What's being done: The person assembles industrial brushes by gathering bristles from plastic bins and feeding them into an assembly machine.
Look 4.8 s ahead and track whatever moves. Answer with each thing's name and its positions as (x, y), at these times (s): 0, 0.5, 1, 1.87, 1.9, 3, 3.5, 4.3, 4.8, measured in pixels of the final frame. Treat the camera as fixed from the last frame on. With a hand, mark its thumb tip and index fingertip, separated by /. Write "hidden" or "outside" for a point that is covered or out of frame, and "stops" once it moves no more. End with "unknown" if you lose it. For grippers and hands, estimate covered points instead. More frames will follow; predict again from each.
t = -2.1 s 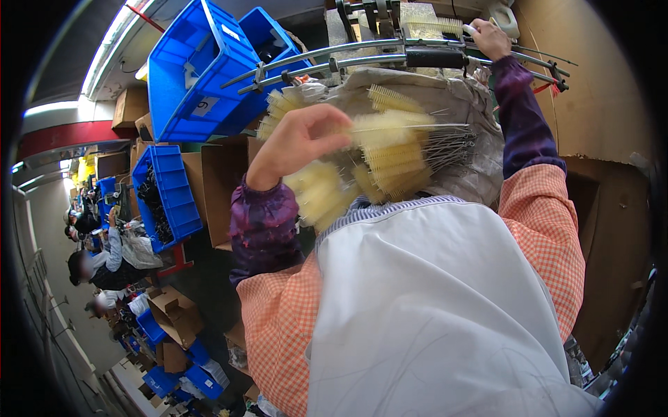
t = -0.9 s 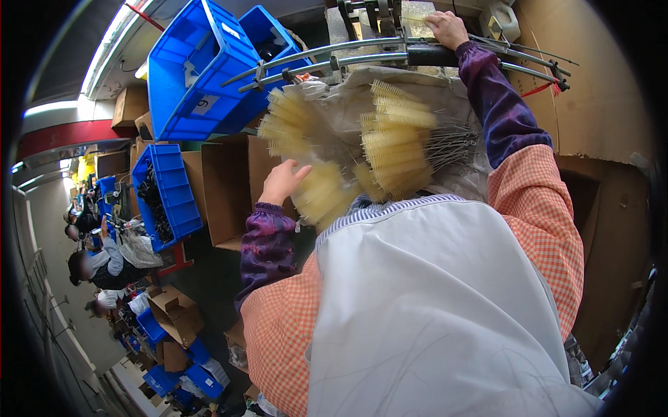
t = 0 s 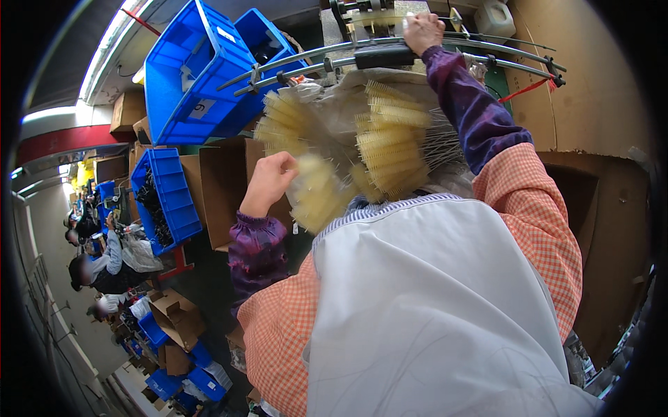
yellow wire-stem brush: (380, 18) (374, 19) (419, 17) (412, 155) stops
yellow wire-stem brush: (309, 167) (297, 158) (271, 160) (411, 22) (410, 21) (415, 18) (357, 21) (424, 21) (412, 122)
yellow wire-stem brush: hidden hidden hidden hidden hidden (300, 164) (299, 149) (332, 145) (389, 98)
sliding machine carriage with black grip: (384, 56) (376, 57) (427, 55) (429, 56) (429, 56) (424, 54) (357, 60) (428, 55) (428, 55)
left hand: (294, 171)/(291, 165) (277, 169)/(277, 157) (240, 177)/(240, 165) (327, 188)/(314, 159) (325, 190)/(313, 163) (286, 169)/(284, 159) (283, 156)/(282, 143) (296, 153)/(297, 138) (385, 130)/(372, 96)
right hand: (409, 26)/(413, 22) (407, 29)/(404, 21) (450, 22)/(448, 14) (421, 23)/(420, 20) (420, 22)/(420, 19) (442, 26)/(444, 16) (390, 25)/(391, 20) (458, 26)/(459, 25) (418, 94)/(403, 84)

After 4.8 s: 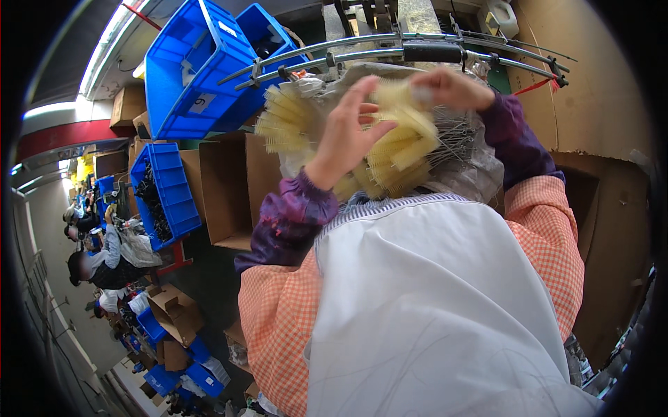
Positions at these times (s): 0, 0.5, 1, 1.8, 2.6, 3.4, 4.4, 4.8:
yellow wire-stem brush: (392, 94) (413, 16) (410, 12) (385, 13) (414, 13) (409, 106) stops
yellow wire-stem brush: hidden hidden (328, 161) (325, 157) (253, 164) (402, 50) (418, 13) (411, 13)
sliding machine carriage with black grip: (432, 52) (432, 52) (432, 52) (394, 51) (421, 51) (433, 51) (433, 51) (421, 51)
left hand: (388, 126)/(376, 91) (315, 178)/(312, 157) (310, 170)/(309, 162) (309, 157)/(308, 154) (221, 174)/(220, 170) (352, 109)/(347, 96) (315, 178)/(307, 161) (306, 162)/(306, 160)
right hand: (422, 90)/(407, 79) (423, 17)/(422, 12) (420, 13)/(417, 10) (419, 23)/(421, 16) (448, 24)/(444, 12) (420, 57)/(412, 52) (430, 15)/(430, 11) (440, 23)/(442, 14)

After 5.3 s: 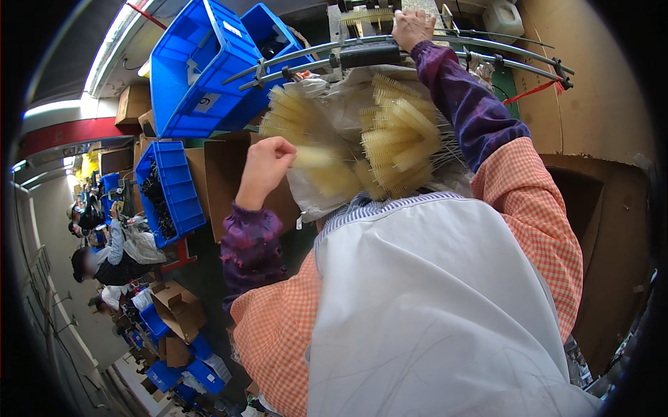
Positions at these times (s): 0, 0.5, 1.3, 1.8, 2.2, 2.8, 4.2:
yellow wire-stem brush: (368, 17) (422, 15) (415, 58) (407, 97) stops
yellow wire-stem brush: (312, 157) (261, 164) (396, 92) (418, 19) (414, 19) (418, 17) (392, 15)
yellow wire-stem brush: hidden hidden hidden hidden hidden (329, 160) (291, 151)
sliding machine carriage with black grip: (369, 55) (429, 52) (435, 52) (435, 52) (435, 52) (435, 52) (395, 53)
left hand: (291, 155)/(291, 153) (231, 167)/(230, 163) (385, 105)/(379, 85) (328, 176)/(319, 160) (327, 177)/(314, 163) (327, 176)/(313, 162) (267, 151)/(268, 147)
right hand: (401, 24)/(402, 18) (456, 23)/(453, 12) (417, 87)/(403, 82) (425, 19)/(423, 14) (421, 18)/(420, 15) (422, 19)/(420, 15) (424, 25)/(422, 17)

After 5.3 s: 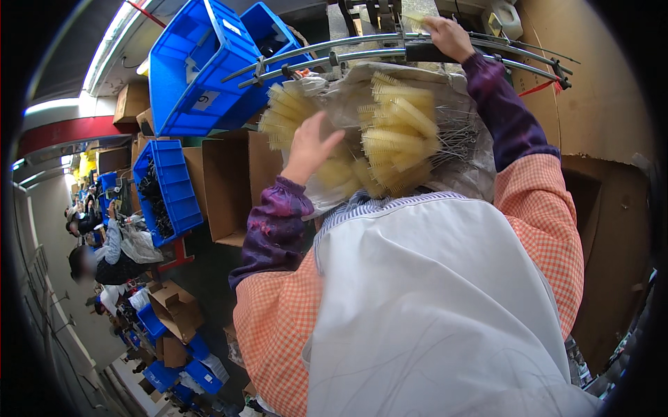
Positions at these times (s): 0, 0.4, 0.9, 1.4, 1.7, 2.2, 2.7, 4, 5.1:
yellow wire-stem brush: (417, 22) (413, 18) (417, 9) (412, 15) (371, 16) (401, 13) (428, 14) (404, 100) (404, 100)
yellow wire-stem brush: hidden hidden (338, 167) (335, 163) (330, 159) (280, 161) (270, 159) (414, 18) (395, 15)
sliding machine carriage with black grip: (433, 52) (433, 52) (433, 52) (422, 51) (372, 53) (405, 51) (435, 52) (433, 51) (401, 52)
left hand: (343, 135)/(327, 112) (327, 168)/(322, 157) (331, 174)/(324, 164) (319, 162)/(318, 158) (316, 156)/(317, 154) (258, 161)/(258, 159) (237, 169)/(232, 165) (325, 172)/(323, 158) (317, 157)/(318, 153)
right hand: (425, 29)/(421, 23) (420, 19)/(418, 15) (421, 16)/(416, 14) (441, 24)/(444, 15) (404, 24)/(406, 18) (434, 26)/(432, 17) (462, 19)/(463, 14) (421, 18)/(420, 14) (425, 23)/(429, 18)

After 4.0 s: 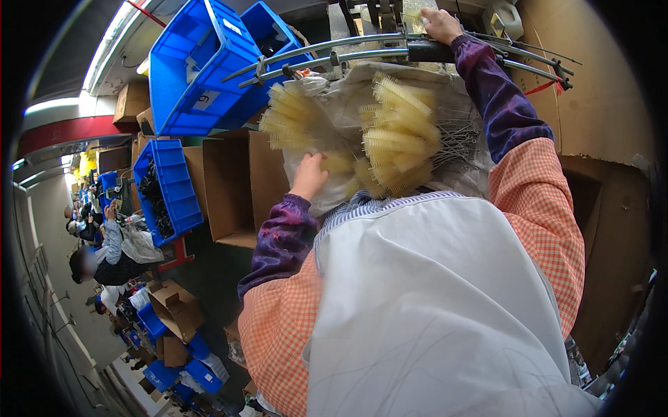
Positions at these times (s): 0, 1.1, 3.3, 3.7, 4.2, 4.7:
yellow wire-stem brush: (416, 18) (397, 14) (412, 85) stops
yellow wire-stem brush: (336, 163) (335, 158) (418, 17) (416, 10) (412, 12) (369, 16)
yellow wire-stem brush: hidden hidden (336, 158) (335, 161) (331, 157) (308, 152)
sliding machine carriage with black grip: (435, 51) (403, 51) (435, 51) (435, 51) (422, 50) (373, 53)
left hand: (325, 172)/(324, 158) (318, 157)/(319, 153) (326, 166)/(321, 149) (322, 165)/(321, 153) (314, 159)/(313, 155) (289, 153)/(289, 148)
right hand: (424, 18)/(423, 14) (427, 23)/(432, 18) (424, 18)/(425, 14) (424, 13)/(424, 12) (442, 23)/(446, 15) (405, 22)/(406, 16)

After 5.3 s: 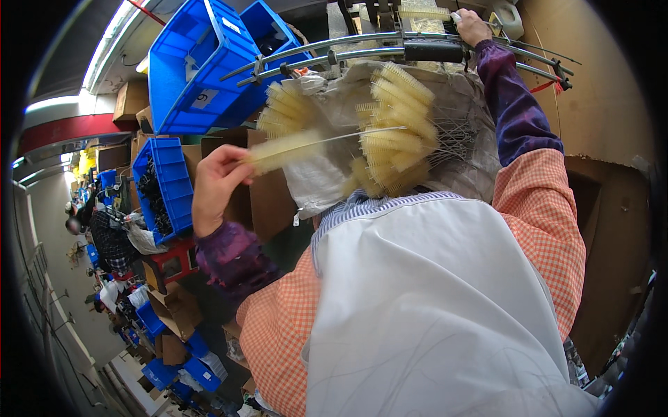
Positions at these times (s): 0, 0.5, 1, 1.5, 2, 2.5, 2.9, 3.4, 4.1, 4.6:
yellow wire-stem brush: (426, 13) (439, 17) (401, 92) (410, 103) (410, 103) (410, 103) (410, 103) (410, 103) (410, 103) hidden
yellow wire-stem brush: (286, 150) (379, 128) (397, 113) (425, 18) (421, 17) (425, 11) (422, 12) (370, 11) (439, 14) (416, 86)
yellow wire-stem brush: hidden hidden hidden (372, 184) (372, 188) (371, 188) (357, 185) (322, 160) (238, 144) (351, 117)
sliding machine carriage with black grip: (433, 50) (439, 51) (439, 51) (439, 51) (439, 51) (439, 51) (431, 49) (369, 49) (447, 51) (443, 52)
left hand: (252, 161)/(251, 152) (336, 132)/(336, 120) (347, 119)/(349, 105) (352, 185)/(362, 166) (362, 191)/(372, 174) (367, 195)/(369, 171) (357, 188)/(359, 173) (327, 153)/(320, 141) (203, 155)/(189, 141) (318, 109)/(311, 90)
right hand: (465, 19)/(463, 12) (478, 22)/(474, 17) (444, 96)/(430, 91) (437, 22)/(433, 16) (430, 19)/(429, 16) (442, 16)/(438, 8) (450, 22)/(454, 14) (405, 19)/(405, 13) (470, 23)/(467, 13) (461, 79)/(452, 75)

